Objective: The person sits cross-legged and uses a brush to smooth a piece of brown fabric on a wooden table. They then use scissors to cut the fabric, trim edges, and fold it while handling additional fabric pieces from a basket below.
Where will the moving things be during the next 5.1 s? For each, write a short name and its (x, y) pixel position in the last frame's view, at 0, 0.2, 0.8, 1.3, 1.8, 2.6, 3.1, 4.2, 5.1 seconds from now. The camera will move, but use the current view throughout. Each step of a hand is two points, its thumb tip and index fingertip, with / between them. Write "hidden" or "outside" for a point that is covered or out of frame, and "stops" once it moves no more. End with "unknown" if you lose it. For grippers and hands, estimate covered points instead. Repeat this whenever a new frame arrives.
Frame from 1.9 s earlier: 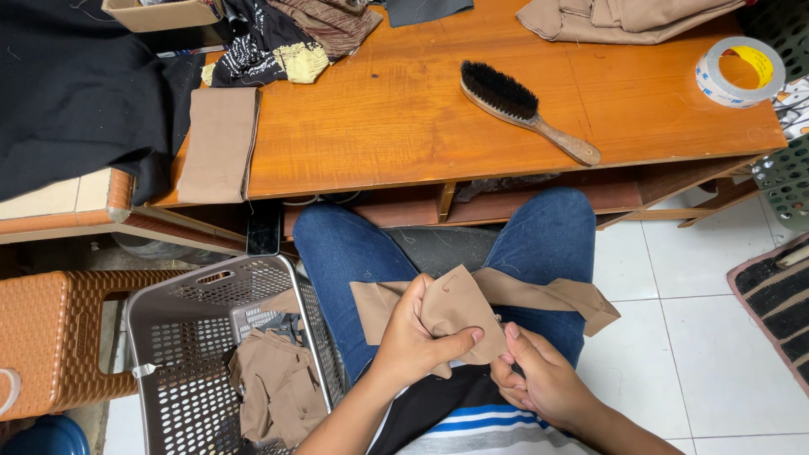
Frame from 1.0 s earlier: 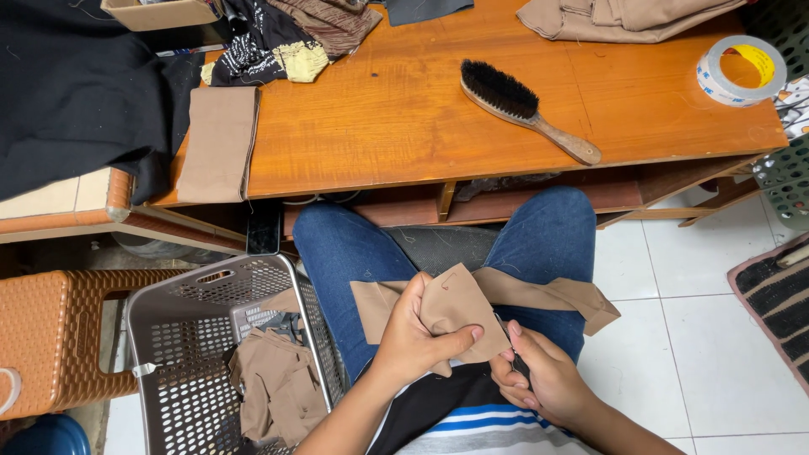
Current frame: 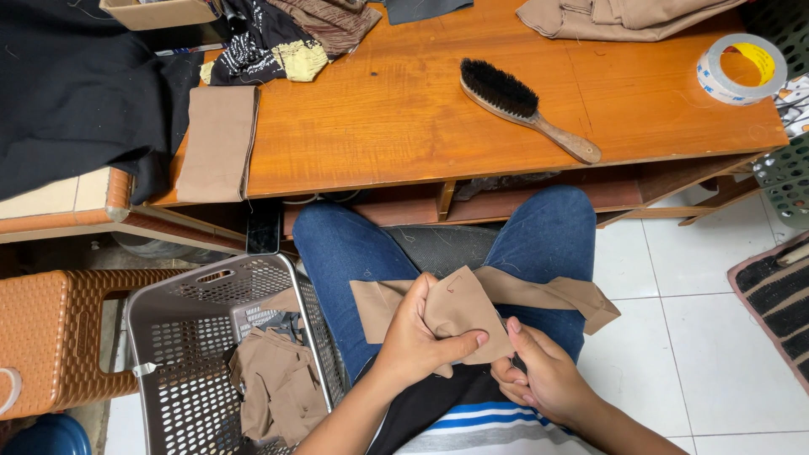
right hand: (509, 319)/(508, 363) (509, 318)/(515, 373) (509, 320)/(499, 356) (510, 321)/(497, 354) (510, 319)/(495, 353) (508, 319)/(493, 351) (508, 319)/(500, 356) (510, 317)/(517, 374) (511, 315)/(489, 346)

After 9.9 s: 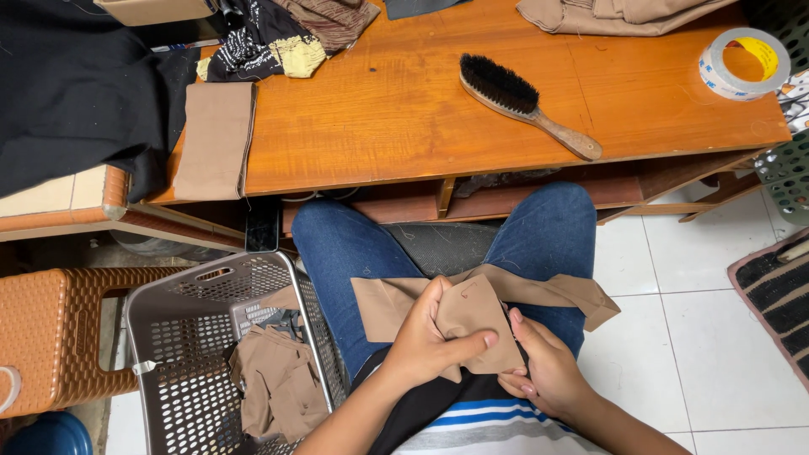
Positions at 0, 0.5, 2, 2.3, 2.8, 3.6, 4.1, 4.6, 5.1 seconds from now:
small brown fabric piece: (478, 325) (476, 327) (485, 336) (485, 336) (483, 336) (487, 340) (484, 335) (483, 334) (484, 341)
left hand: (493, 335)/(461, 312) (478, 310)/(455, 314) (490, 323)/(471, 319) (490, 323)/(471, 320) (489, 323)/(471, 322) (493, 327)/(472, 323) (488, 319)/(469, 318) (487, 319)/(469, 318) (492, 329)/(467, 321)
right hand: (513, 310)/(491, 337) (515, 310)/(489, 338) (517, 308)/(489, 329) (517, 307)/(483, 319) (514, 309)/(484, 323) (520, 306)/(491, 322) (515, 309)/(491, 327) (515, 307)/(489, 330) (518, 305)/(483, 326)

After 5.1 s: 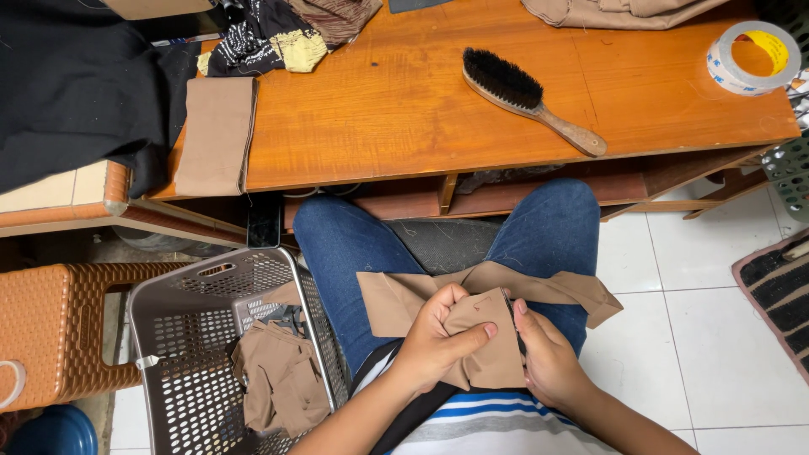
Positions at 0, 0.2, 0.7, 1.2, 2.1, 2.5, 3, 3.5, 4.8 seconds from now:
left hand: (494, 326)/(469, 319) (494, 327)/(469, 320) (495, 327)/(470, 319) (495, 326)/(472, 318) (484, 316)/(463, 315) stops
right hand: (520, 303)/(484, 324) (519, 303)/(480, 314) (518, 304)/(480, 300) (518, 306)/(481, 304) (513, 307)/(493, 337) (512, 305)/(491, 336) (510, 305)/(478, 317) stops

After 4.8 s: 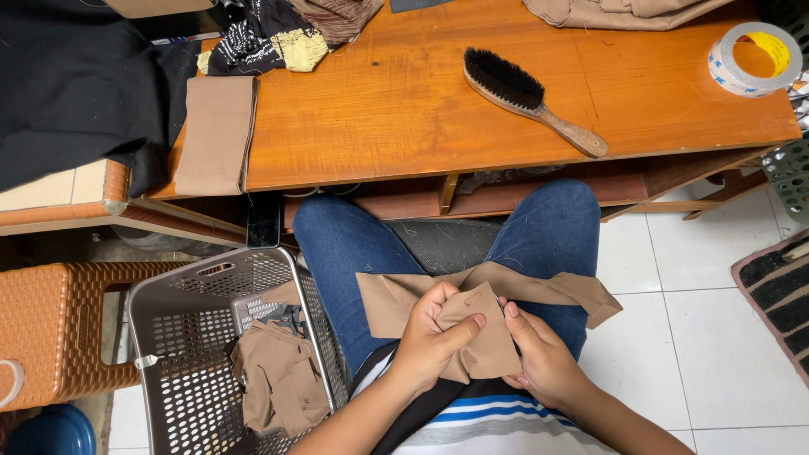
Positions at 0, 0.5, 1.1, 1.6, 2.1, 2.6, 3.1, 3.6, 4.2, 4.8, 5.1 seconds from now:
left hand: (482, 315)/(463, 314) (483, 315)/(464, 312) (482, 313)/(463, 312) (483, 313)/(462, 314) (485, 318)/(463, 315) (489, 317)/(479, 287) (490, 319)/(481, 295) stops

